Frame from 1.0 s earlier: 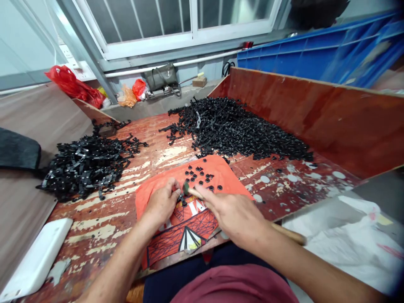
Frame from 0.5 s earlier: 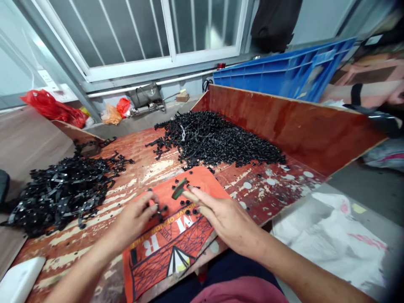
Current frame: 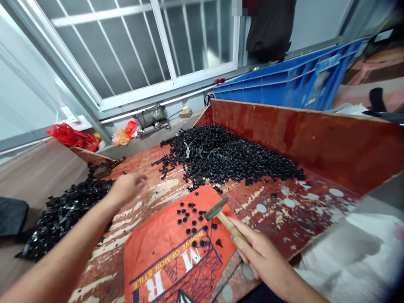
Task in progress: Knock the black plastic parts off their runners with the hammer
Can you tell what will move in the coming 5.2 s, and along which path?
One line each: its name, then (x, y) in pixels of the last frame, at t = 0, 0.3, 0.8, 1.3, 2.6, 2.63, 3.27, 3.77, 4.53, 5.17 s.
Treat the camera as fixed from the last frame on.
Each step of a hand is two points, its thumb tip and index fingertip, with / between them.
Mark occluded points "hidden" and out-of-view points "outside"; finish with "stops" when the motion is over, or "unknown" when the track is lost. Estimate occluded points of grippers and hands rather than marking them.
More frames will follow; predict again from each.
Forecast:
green-headed hammer with wooden handle: (234, 231) (233, 226) (241, 233) (240, 231) (222, 251) (219, 251) (216, 254) (217, 248) (222, 245) (229, 245)
black plastic runner: hidden hidden (151, 207) (170, 262) (185, 258) (185, 258) (185, 259) (186, 257) (170, 226) (162, 214)
left hand: (143, 181)/(144, 179) (171, 173)/(170, 169) (151, 202)/(155, 198) (178, 240)/(170, 261) (190, 240)/(186, 261) (190, 240)/(187, 261) (188, 239)/(181, 260) (187, 239)/(182, 261) (182, 235)/(174, 231) (175, 219)/(168, 219)
right hand: (232, 232)/(223, 215) (233, 230)/(224, 216) (234, 231)/(225, 221) (234, 234)/(226, 223) (224, 255)/(206, 233) (223, 256)/(205, 233) (223, 253)/(205, 229) (219, 254)/(201, 230) (218, 254)/(210, 245) (228, 254)/(219, 244)

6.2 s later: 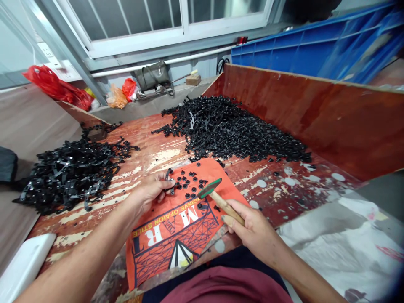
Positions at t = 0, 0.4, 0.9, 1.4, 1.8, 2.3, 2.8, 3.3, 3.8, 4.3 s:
green-headed hammer with wooden handle: (227, 209) (227, 208) (223, 205) (201, 189) (199, 183) (198, 181) (197, 183) (208, 177) (224, 191) (222, 192)
black plastic runner: (170, 181) (168, 180) (170, 182) (169, 181) (168, 183) (168, 183) (170, 183) (169, 192) (167, 177) (170, 178)
left hand: (177, 183)/(171, 183) (177, 181)/(169, 183) (177, 183)/(171, 183) (174, 185)/(174, 183) (173, 186)/(171, 187) (175, 185)/(173, 185) (174, 186)/(174, 183) (174, 193)/(175, 188) (174, 174)/(170, 171) (178, 173)/(172, 171)
right hand: (226, 217)/(218, 210) (226, 215)/(221, 217) (224, 206)/(211, 197) (200, 190)/(186, 177) (200, 184)/(186, 172) (199, 186)/(186, 171) (197, 188)/(185, 175) (208, 179)/(194, 165) (225, 192)/(212, 178) (223, 193)/(210, 178)

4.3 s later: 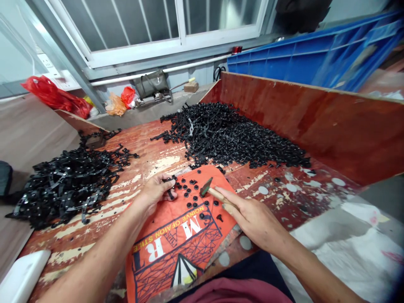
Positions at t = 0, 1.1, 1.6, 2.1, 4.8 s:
green-headed hammer with wooden handle: (225, 201) (198, 187) (198, 188) (206, 169) (220, 187)
black plastic runner: (170, 187) (168, 186) (169, 188) (169, 173) hidden
left hand: (178, 182)/(172, 180) (178, 182)/(173, 180) (178, 181)/(172, 180) (173, 175)/(170, 167) unknown
right hand: (226, 203)/(212, 187) (198, 189)/(186, 175) (200, 189)/(187, 175) (198, 180)/(198, 177) (219, 188)/(207, 175)

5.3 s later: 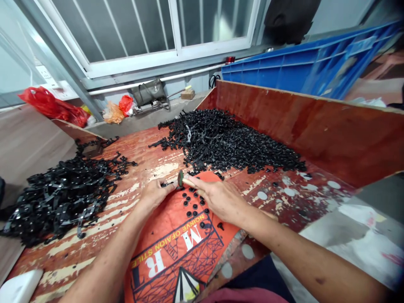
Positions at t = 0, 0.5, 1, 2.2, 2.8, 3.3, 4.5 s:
green-headed hammer with wooden handle: (201, 188) (205, 178) (208, 183) (210, 190) (208, 180) (182, 167) (168, 188)
black plastic runner: (167, 184) (169, 182) (170, 183) (169, 185) (160, 179) (144, 187) (140, 228)
left hand: (178, 184)/(170, 190) (177, 182)/(169, 190) (178, 183)/(169, 191) (178, 186)/(171, 190) (165, 181)/(160, 178) (150, 185)/(145, 185) (149, 245)/(150, 251)
right hand: (201, 189)/(187, 175) (207, 183)/(196, 165) (212, 188)/(199, 171) (211, 192)/(196, 177) (209, 181)/(201, 176) (170, 171)/(172, 169) (169, 192)/(169, 193)

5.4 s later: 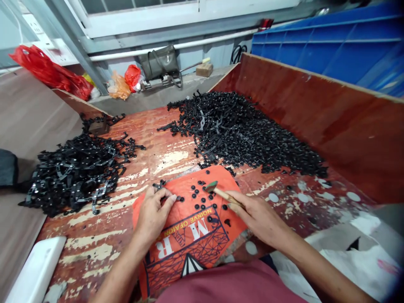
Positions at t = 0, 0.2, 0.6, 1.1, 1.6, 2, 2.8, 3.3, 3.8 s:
green-headed hammer with wooden handle: (229, 199) (229, 199) (227, 201) (203, 206) (205, 198) (203, 199) (235, 199) stops
right hand: (231, 202)/(219, 194) (232, 203)/(220, 195) (230, 203)/(217, 194) (207, 208)/(193, 193) (209, 202)/(192, 187) (209, 206)/(191, 189) (236, 201)/(224, 184) (235, 201)/(224, 189) (236, 201)/(228, 199)

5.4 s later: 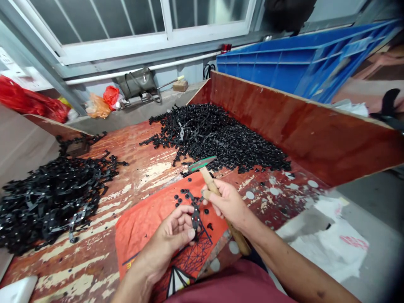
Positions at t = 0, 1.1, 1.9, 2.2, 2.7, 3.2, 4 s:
green-headed hammer with wooden handle: hidden (226, 204) (220, 210) (219, 209) (201, 208) (196, 202) (201, 198)
black plastic runner: (195, 215) (165, 216) (170, 207) (171, 207) (171, 208) (171, 206) (152, 217)
left hand: (197, 226)/(195, 212) (168, 211)/(167, 223) (171, 202)/(168, 213) (171, 202)/(167, 214) (171, 202)/(167, 214) (171, 202)/(169, 213) (160, 202)/(157, 213)

